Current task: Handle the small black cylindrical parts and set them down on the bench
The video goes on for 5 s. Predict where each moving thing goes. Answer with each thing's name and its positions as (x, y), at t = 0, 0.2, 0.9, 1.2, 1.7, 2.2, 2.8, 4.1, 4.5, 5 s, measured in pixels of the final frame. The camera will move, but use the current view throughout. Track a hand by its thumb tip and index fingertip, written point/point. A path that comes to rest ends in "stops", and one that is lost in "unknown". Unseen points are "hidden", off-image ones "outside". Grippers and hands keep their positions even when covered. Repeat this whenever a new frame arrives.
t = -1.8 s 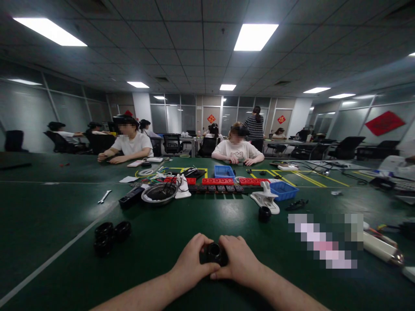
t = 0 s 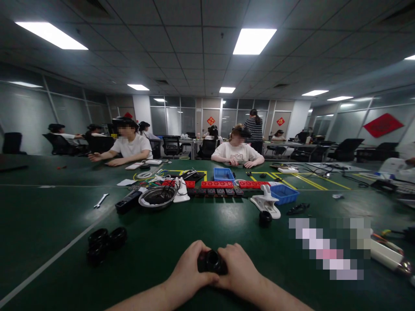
right hand: (208, 284)/(220, 266) (216, 292)/(222, 263) (210, 287)/(220, 266) (225, 295)/(224, 261) (223, 286)/(221, 269) (215, 300)/(217, 263) (212, 283)/(220, 262) (224, 279)/(213, 262) (222, 286)/(221, 265) (220, 297)/(212, 263)

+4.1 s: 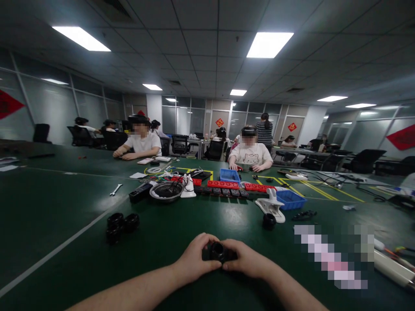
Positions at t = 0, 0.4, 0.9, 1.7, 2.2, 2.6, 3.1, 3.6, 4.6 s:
right hand: (226, 270)/(217, 254) (223, 276)/(224, 258) (221, 285)/(215, 255) (213, 281)/(222, 257) (226, 275)/(222, 261) (216, 273)/(223, 258) (225, 273)/(218, 257) (216, 284)/(219, 254) (226, 274)/(219, 259)

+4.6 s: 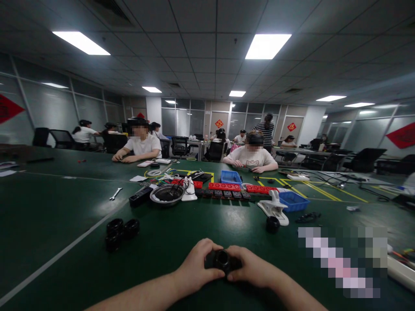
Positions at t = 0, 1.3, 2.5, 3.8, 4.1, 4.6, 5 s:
left hand: (223, 275)/(223, 254) (222, 275)/(220, 255) (222, 272)/(226, 251) (223, 268)/(223, 252) (221, 263)/(221, 250) (222, 270)/(224, 252) (220, 267)/(220, 249)
right hand: (230, 281)/(223, 265) (219, 284)/(227, 263) (231, 276)/(224, 265) (223, 279)/(226, 262) (216, 269)/(228, 261) (226, 278)/(224, 262) (215, 273)/(223, 256)

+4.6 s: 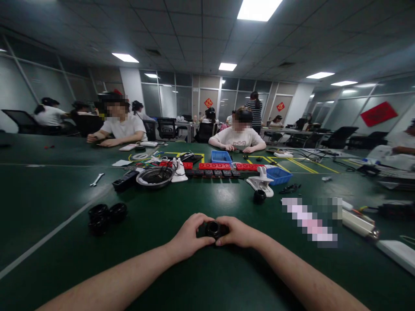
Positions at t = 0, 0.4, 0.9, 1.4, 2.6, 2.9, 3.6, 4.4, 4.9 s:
right hand: (218, 245)/(215, 232) (207, 243)/(214, 227) (213, 247)/(216, 233) (220, 244)/(213, 234) (220, 242)/(215, 237) (218, 250)/(220, 238) (218, 247)/(215, 235) (221, 246)/(215, 237) (208, 242)/(217, 229)

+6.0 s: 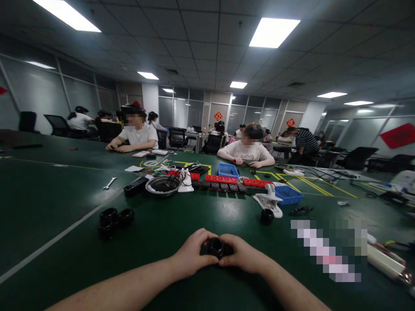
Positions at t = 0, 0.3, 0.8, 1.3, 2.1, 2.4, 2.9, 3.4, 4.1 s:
right hand: (220, 266)/(216, 251) (215, 273)/(217, 250) (215, 271)/(220, 252) (223, 261)/(216, 250) (223, 267)/(221, 256) (214, 267)/(222, 247) (217, 266)/(221, 252) (223, 264)/(219, 252) (223, 266)/(216, 250)

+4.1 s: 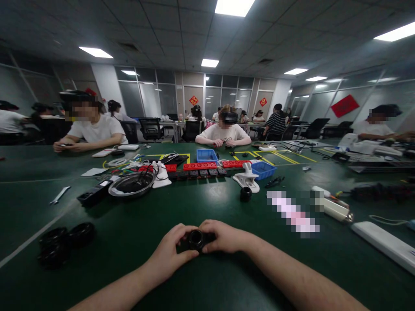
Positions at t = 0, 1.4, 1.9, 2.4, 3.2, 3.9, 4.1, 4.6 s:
right hand: (204, 256)/(196, 241) (202, 255)/(208, 236) (230, 209)/(221, 206) (221, 215)/(214, 210) (192, 255)/(199, 237) (193, 258)/(202, 242) (189, 256)/(202, 242) (202, 259)/(195, 245)

